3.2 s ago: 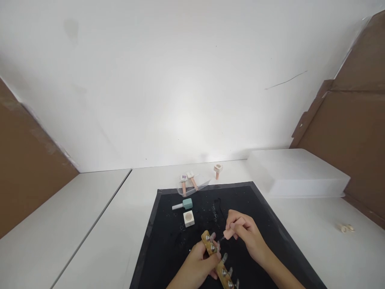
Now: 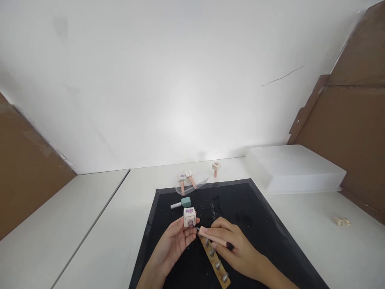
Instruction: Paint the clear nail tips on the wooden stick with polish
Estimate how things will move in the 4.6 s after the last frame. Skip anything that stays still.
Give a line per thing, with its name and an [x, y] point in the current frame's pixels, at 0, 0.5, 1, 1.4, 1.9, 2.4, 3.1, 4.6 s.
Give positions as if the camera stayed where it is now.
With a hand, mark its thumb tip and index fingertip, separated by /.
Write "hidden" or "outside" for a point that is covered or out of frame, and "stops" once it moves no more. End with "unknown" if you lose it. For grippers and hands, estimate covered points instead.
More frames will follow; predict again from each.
pink-handled polish brush: [214, 238] [213, 240] [210, 239] [213, 227] [220, 220] [221, 221] [222, 223] [230, 216]
left hand: [187, 219]/[194, 216] [188, 217]/[194, 216] [191, 221]/[195, 220] [193, 222]/[193, 216] [188, 218]/[184, 209] [189, 224]/[187, 212] [179, 228]/[184, 209] [202, 261]/[207, 247]
right hand: [214, 242]/[200, 229] [214, 242]/[200, 230] [214, 240]/[199, 231] [214, 230]/[204, 224] [220, 216]/[213, 217] [222, 220]/[214, 219] [216, 220]/[217, 221] [225, 217]/[228, 218]

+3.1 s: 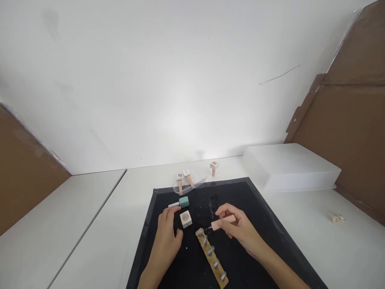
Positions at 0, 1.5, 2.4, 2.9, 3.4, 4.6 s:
wooden stick with nail tip stands: [212, 258] [215, 256] [203, 245] [201, 246] [203, 245] [203, 242]
pink-handled polish brush: [222, 222] [230, 215] [228, 222] [225, 230] stops
metal stand with clear nail tip: [211, 250] [217, 254] [207, 242] [206, 241] [207, 240] [209, 239]
left hand: [178, 228]/[183, 209] [202, 261]/[207, 247] [194, 224]/[198, 216] [192, 221]/[196, 216] [193, 222]/[197, 215] [195, 226]/[196, 215]
right hand: [216, 219]/[217, 220] [226, 217]/[228, 218] [224, 221]/[221, 222] [219, 230]/[218, 231] [219, 231]/[217, 234] [219, 231]/[218, 240]

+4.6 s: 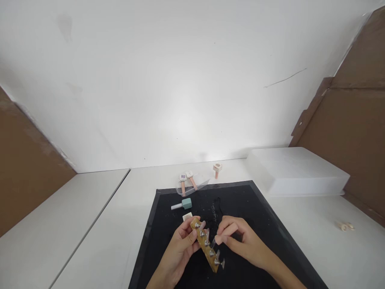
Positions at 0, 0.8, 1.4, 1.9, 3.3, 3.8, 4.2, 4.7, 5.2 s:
wooden stick with nail tip stands: [205, 246] [205, 247] [205, 248] [206, 252] [207, 250] [207, 251] [202, 247] [202, 251] [200, 254]
pink-handled polish brush: [226, 234] [229, 225] [227, 226] [227, 235] [227, 234] [234, 214] [232, 225] [234, 236] [214, 225]
metal stand with clear nail tip: [211, 243] [210, 244] [208, 243] [207, 242] [207, 238] [234, 256] [234, 256] [232, 257] [205, 246]
left hand: [198, 229]/[199, 218] [197, 228]/[199, 218] [194, 224]/[197, 217] [194, 224]/[198, 219] [194, 225]/[198, 219] [193, 225]/[197, 217] [189, 223]/[193, 215] [189, 225]/[194, 218] [193, 237]/[194, 224]
right hand: [221, 235]/[220, 244] [223, 226]/[225, 239] [223, 227]/[220, 231] [223, 237]/[219, 239] [223, 240]/[218, 239] [228, 214]/[225, 214] [232, 237]/[225, 234] [240, 256]/[233, 257] [217, 252]/[212, 234]

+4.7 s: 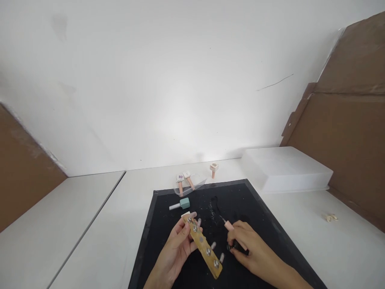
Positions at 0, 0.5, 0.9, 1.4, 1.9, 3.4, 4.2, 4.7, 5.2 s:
wooden stick with nail tip stands: [203, 245] [201, 247] [198, 244] [192, 239] [185, 246] [196, 243] stops
pink-handled polish brush: [232, 230] [214, 219] [205, 217] [221, 198] [219, 205] [219, 229] [218, 227] stops
metal stand with clear nail tip: [231, 248] [206, 238] [202, 239] [195, 235] [188, 237] [201, 233] [201, 237] stops
left hand: [190, 221]/[194, 214] [194, 231]/[194, 220] [194, 233]/[194, 220] [179, 216]/[186, 211] [182, 213]/[190, 217] [202, 236]/[202, 216] [201, 239]/[203, 216] stops
right hand: [238, 248]/[232, 248] [217, 244]/[212, 227] [208, 244]/[202, 231] [213, 207]/[213, 195] [213, 209]/[213, 202] [218, 230]/[211, 236] [217, 227]/[212, 233] [218, 225]/[214, 235] [217, 224]/[214, 236]

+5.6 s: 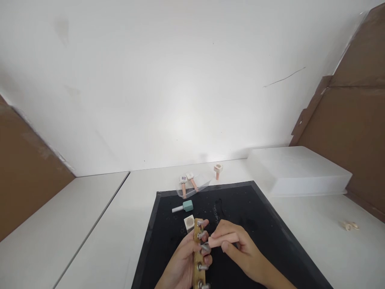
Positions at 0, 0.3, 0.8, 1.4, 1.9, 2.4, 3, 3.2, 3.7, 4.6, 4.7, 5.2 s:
pink-handled polish brush: [222, 240] [226, 247] [227, 244] [222, 240] [221, 241] [222, 242] [223, 247] [223, 249] [223, 251] [223, 254] [223, 253] [222, 250]
right hand: [222, 243]/[212, 244] [220, 245]/[215, 255] [222, 242]/[217, 256] [218, 239]/[213, 240] [219, 242]/[216, 245] [220, 245]/[214, 248] [214, 247]/[215, 249] [217, 254]/[214, 251] [224, 257]/[212, 257] [225, 262]/[209, 267] [222, 260]/[209, 266] [218, 255]/[207, 259]

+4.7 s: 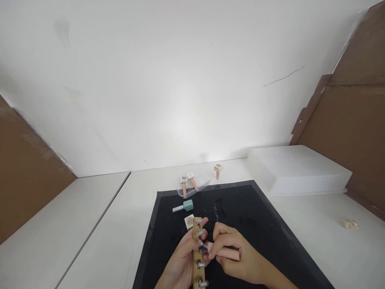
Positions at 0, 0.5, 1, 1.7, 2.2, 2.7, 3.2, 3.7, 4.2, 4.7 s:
pink-handled polish brush: [223, 251] [221, 248] [226, 239] [228, 239] [229, 242] [227, 245] [226, 245] [227, 244] [228, 249] [223, 244]
left hand: [205, 243]/[205, 216] [205, 246]/[206, 222] stops
right hand: [222, 258]/[209, 264] [218, 253]/[207, 257] [219, 246]/[212, 244] [219, 242]/[212, 253] [221, 243]/[218, 261] [217, 246]/[216, 268] [216, 247]/[212, 256] [218, 246]/[213, 255] [220, 251]/[216, 266] [216, 249]/[208, 251]

